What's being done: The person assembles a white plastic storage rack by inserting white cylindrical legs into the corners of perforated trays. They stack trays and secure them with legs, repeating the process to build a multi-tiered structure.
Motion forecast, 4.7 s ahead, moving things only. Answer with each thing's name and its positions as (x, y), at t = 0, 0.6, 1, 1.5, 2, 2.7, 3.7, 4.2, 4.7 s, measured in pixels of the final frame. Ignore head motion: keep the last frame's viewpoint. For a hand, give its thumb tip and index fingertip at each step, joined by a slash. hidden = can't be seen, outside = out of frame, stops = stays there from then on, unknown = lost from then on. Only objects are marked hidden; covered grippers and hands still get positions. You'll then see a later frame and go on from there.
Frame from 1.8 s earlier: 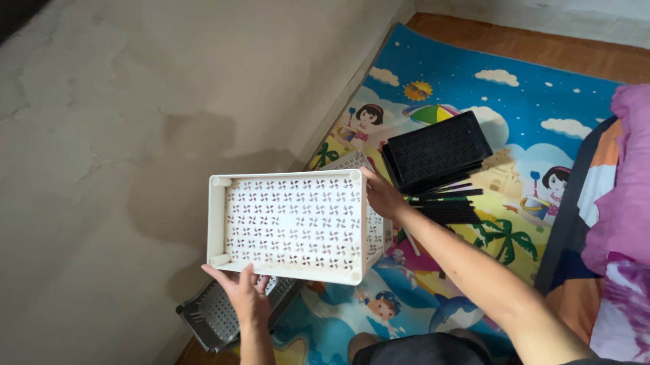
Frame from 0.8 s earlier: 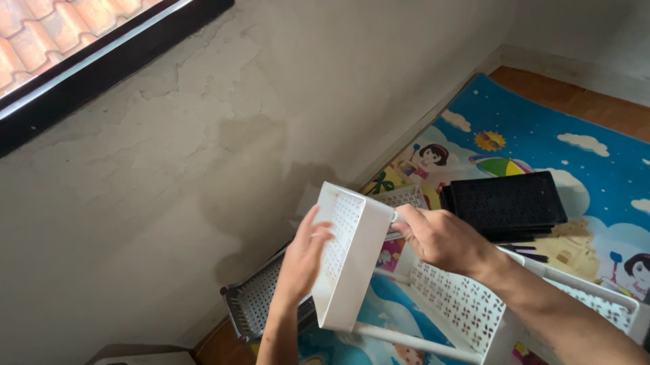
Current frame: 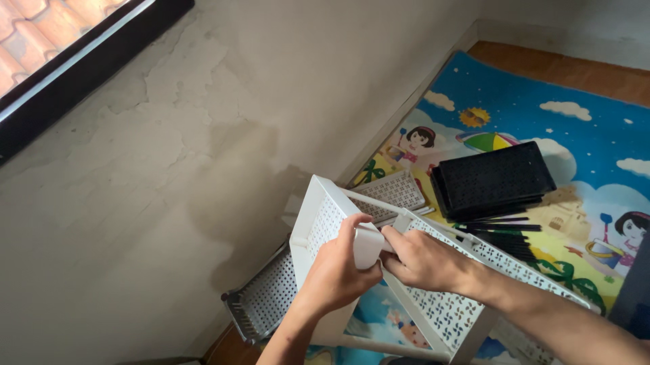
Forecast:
white tiered storage rack: (427, 284) (422, 296) (427, 300) (441, 292) (443, 289) (478, 235) (449, 200) (460, 199) (409, 194)
left hand: (378, 268)/(370, 218) (384, 270)/(377, 228) (398, 276)/(391, 237) (419, 270)/(412, 231) (417, 254)/(406, 217) (380, 246)/(355, 208) (301, 207)/(272, 188) (280, 196)/(277, 185) (296, 210)/(301, 199)
right hand: (387, 259)/(388, 247) (388, 260)/(381, 248) (396, 264)/(388, 251) (482, 251)/(497, 242) (471, 276)/(483, 253) (517, 222)/(511, 210) (492, 264)/(487, 250) (522, 223)/(514, 214) (535, 176)/(527, 168)

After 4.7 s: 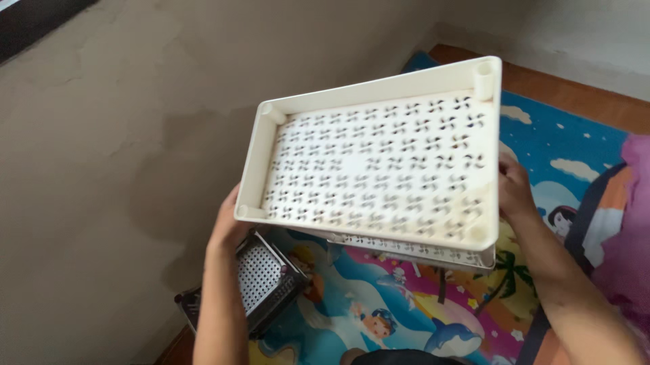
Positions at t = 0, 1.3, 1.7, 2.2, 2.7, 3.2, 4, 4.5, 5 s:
white tiered storage rack: (371, 177) (364, 205) (346, 221) (330, 241) (338, 237) (336, 234) (337, 235) (343, 223) (341, 199)
left hand: (251, 191)/(256, 179) (292, 193)/(300, 191) (282, 196)/(285, 184) (283, 203)/(280, 194) (283, 204)/(280, 194) (285, 203)/(281, 194) (283, 206)/(281, 195) (284, 201)/(280, 184) (281, 204)/(265, 197)
right hand: (486, 164)/(479, 157) (418, 153)/(412, 151) (323, 137)/(323, 133) (274, 182)/(282, 184) (285, 185)/(291, 182) (272, 181)/(294, 186) (280, 186)/(295, 186) (278, 183)/(290, 186) (394, 166)/(411, 141)

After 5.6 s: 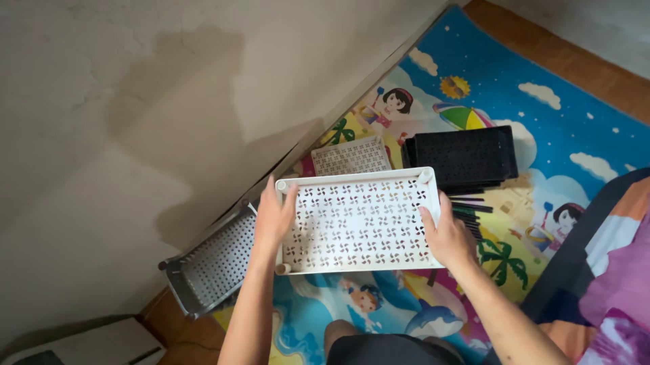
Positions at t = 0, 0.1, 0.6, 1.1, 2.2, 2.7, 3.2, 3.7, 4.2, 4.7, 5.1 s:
white tiered storage rack: (357, 222) (361, 219) (365, 214) (363, 213) (289, 173) (287, 165) (283, 166) (284, 170) (284, 164) stops
left hand: (294, 186)/(272, 176) (284, 168)/(285, 170) (285, 172)/(287, 174) (292, 217)/(294, 215) (217, 140)/(209, 135) (256, 168)/(241, 155) (228, 162)/(235, 153) (283, 233)/(269, 219) (341, 244)/(325, 229) (393, 241)/(388, 233) (410, 210)/(407, 200)
right hand: (422, 212)/(437, 192) (426, 208)/(438, 193) (430, 150)/(428, 170) (436, 161)/(428, 165) (372, 175)/(368, 174) (357, 161)/(350, 160) (343, 192)/(342, 186) (358, 203)/(357, 192) (416, 235)/(419, 231) (414, 236)/(415, 227) (412, 244)/(404, 241)

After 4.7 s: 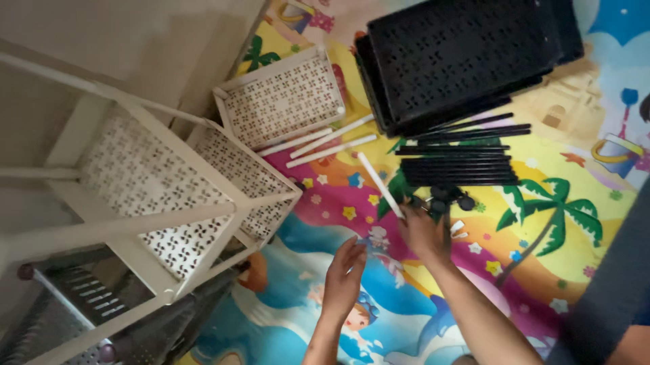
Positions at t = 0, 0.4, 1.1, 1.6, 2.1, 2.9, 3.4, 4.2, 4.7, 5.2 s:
white tiered storage rack: (152, 198) (152, 198) (152, 198) (152, 198) (152, 198) (152, 198) (109, 194) (119, 197) (100, 201) (44, 249)
white cylindrical leg: (381, 186) (384, 210) (372, 216) (329, 361) outside hidden hidden hidden hidden outside
left hand: (364, 254)/(356, 237) (372, 215)/(368, 192) (366, 245)/(352, 215) unknown
right hand: (400, 218)/(399, 205) (394, 251)/(382, 246) (410, 269)/(397, 251) outside/(449, 348) outside unknown

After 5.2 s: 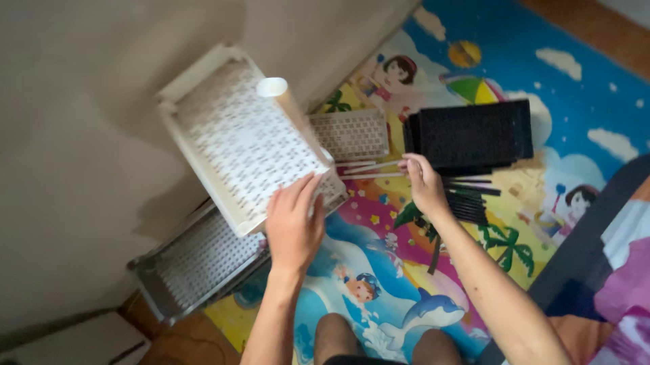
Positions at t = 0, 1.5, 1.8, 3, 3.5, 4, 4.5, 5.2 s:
white tiered storage rack: (254, 147) (268, 146) (268, 146) (268, 146) (268, 146) (268, 146) (268, 146) (265, 133)
white cylindrical leg: (373, 175) (401, 168) (425, 205) (370, 165) (354, 200) (326, 185) (177, 234) (173, 218)
left hand: (318, 201)/(317, 180) (400, 174)/(401, 171) (423, 208)/(433, 200) (282, 226)/(281, 201) (296, 222)/(297, 200) (234, 254)/(217, 243) (241, 226)/(235, 212) (259, 220)/(226, 198)
right hand: (409, 166)/(405, 161) (388, 214)/(385, 205) (465, 189)/(453, 170) (468, 120)/(474, 87) (354, 241)/(342, 198) (409, 137)/(402, 114) (184, 169)/(199, 193) (151, 165)/(191, 201)

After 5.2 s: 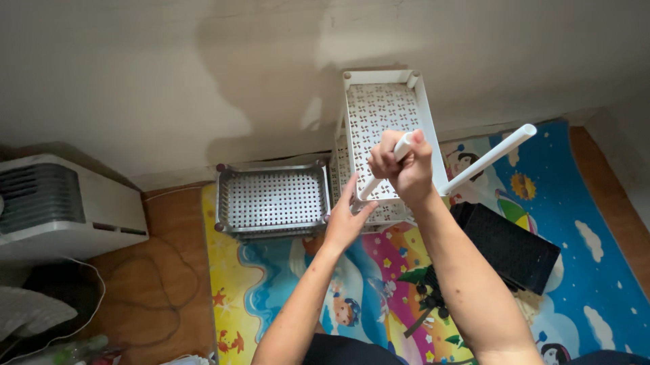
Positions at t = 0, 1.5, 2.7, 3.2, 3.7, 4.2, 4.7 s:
white tiered storage rack: (386, 147) (383, 142) (381, 148) (384, 159) (410, 196) (432, 228) (411, 215)
white cylindrical leg: (487, 160) (487, 160) (487, 160) (531, 183) (562, 210) (572, 221) (566, 176)
white cylindrical leg: (387, 167) (393, 169) (402, 188) (425, 209) (543, 250) (562, 301) (543, 267)
left hand: (374, 204)/(356, 173) (376, 204)/(371, 179) (375, 216)/(375, 191) (388, 234)/(395, 203) (369, 269)/(374, 246) (345, 242)/(347, 232) (365, 179)/(371, 182)
right hand: (423, 132)/(398, 164) (406, 167)/(384, 173) (382, 178)/(385, 201) (431, 210)/(421, 208) (483, 237)/(482, 216) (504, 266)/(497, 246) (485, 238)/(478, 229)

